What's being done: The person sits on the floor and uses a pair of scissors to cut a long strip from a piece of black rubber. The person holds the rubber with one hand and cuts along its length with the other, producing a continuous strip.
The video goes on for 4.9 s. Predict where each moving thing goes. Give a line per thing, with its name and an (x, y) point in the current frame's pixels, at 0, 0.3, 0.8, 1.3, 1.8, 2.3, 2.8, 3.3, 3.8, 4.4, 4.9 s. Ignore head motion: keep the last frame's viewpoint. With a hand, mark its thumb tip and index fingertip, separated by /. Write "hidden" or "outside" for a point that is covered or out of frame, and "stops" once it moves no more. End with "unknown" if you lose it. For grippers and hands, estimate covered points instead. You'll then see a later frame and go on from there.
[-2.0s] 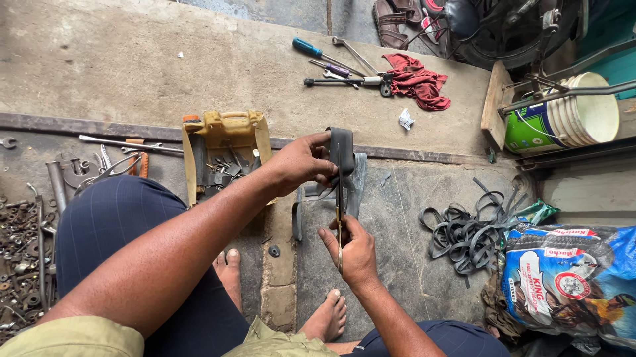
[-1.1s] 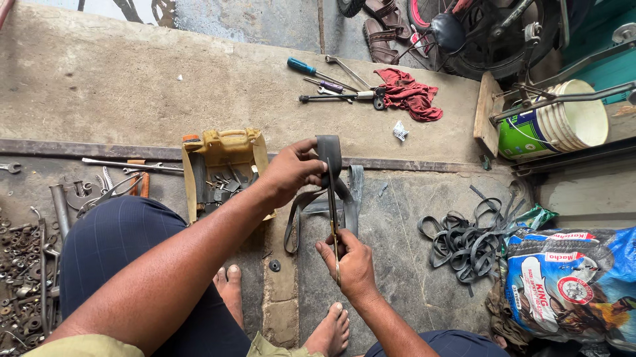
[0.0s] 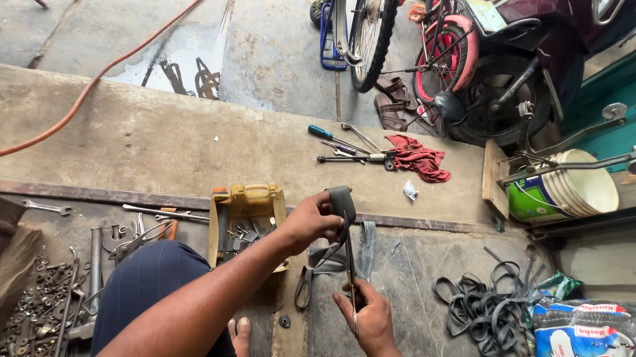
long piece of black rubber: (342, 208) (345, 224) (345, 229) (346, 226) (349, 228) (343, 222) (345, 225) (350, 229) (351, 230) (350, 228) (346, 223)
left hand: (341, 224)/(349, 193) (344, 237)/(351, 214) (338, 229)/(346, 219) (340, 225)/(346, 216) (343, 240)/(348, 215) (338, 228)/(346, 209) (336, 234)/(333, 209) (342, 242)/(345, 214) (342, 244)/(350, 217) (343, 242)/(348, 218) (340, 237)/(346, 211)
right hand: (336, 297)/(349, 290) (330, 297)/(343, 286) (327, 301)/(341, 298) (327, 301)/(340, 301) (327, 300)/(340, 298) (327, 301)/(340, 303) (330, 301)/(342, 302) stops

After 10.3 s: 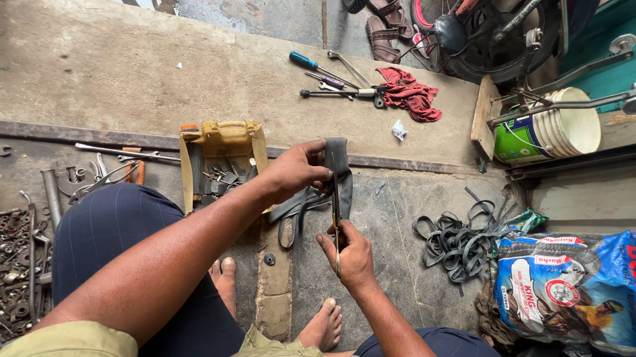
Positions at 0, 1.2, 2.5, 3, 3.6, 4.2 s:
left hand: (330, 176)/(338, 157) (332, 174)/(338, 156) (324, 164)/(333, 143) (330, 169)/(335, 148) (332, 174)/(336, 144) (328, 163)/(336, 150)

